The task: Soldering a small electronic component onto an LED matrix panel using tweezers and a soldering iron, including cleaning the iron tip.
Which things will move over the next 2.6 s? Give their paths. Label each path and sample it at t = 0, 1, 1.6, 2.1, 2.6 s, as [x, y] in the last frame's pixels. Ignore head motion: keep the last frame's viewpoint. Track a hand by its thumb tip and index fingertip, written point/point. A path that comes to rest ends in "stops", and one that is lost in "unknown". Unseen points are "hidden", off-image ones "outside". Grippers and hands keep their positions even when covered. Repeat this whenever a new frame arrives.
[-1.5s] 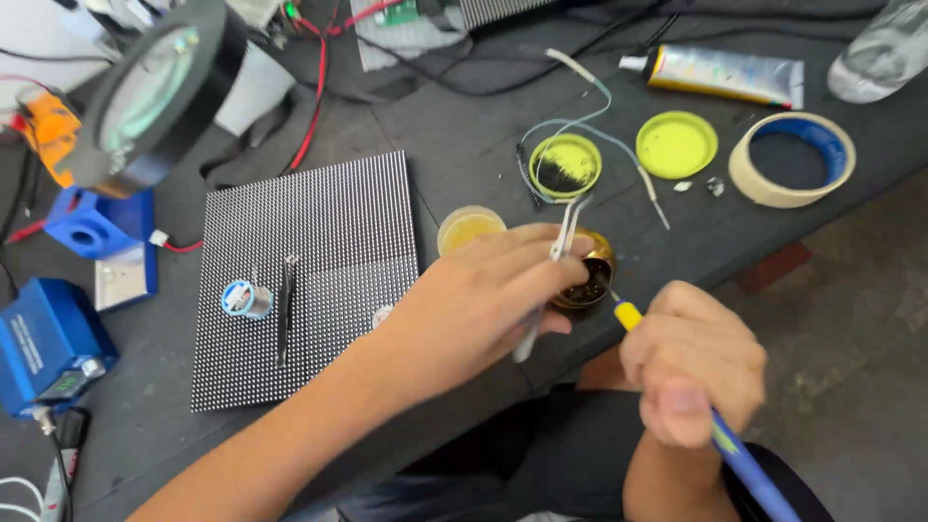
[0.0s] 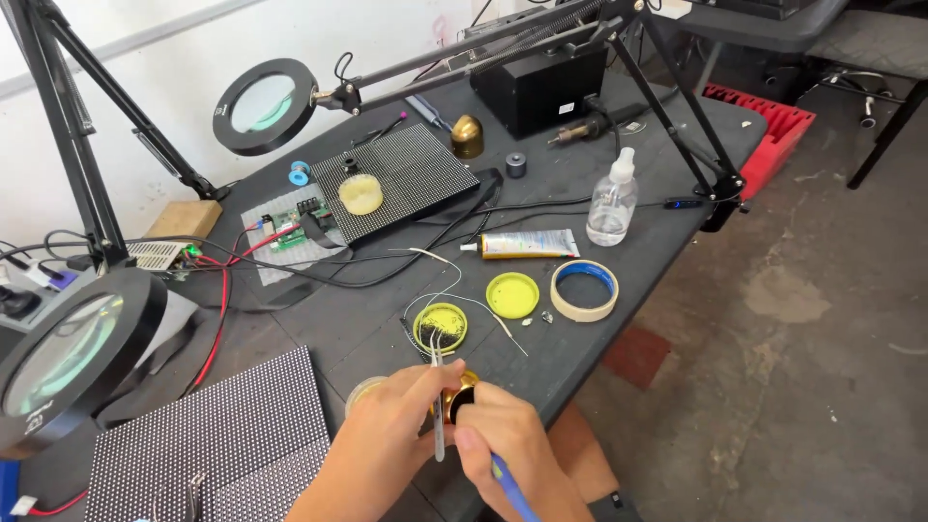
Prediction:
blue and yellow soldering iron: [493, 461] [540, 471] [481, 476] [378, 496] [386, 509]
silver curved tweezers: [438, 396] [437, 397] outside outside [236, 516]
left hand: [443, 429]/[459, 369] [467, 440]/[453, 382] outside/[326, 471] outside/[243, 510] [260, 511]/[253, 504]
right hand: [464, 428]/[474, 460] [576, 487]/[532, 510] [536, 496]/[496, 501] outside outside

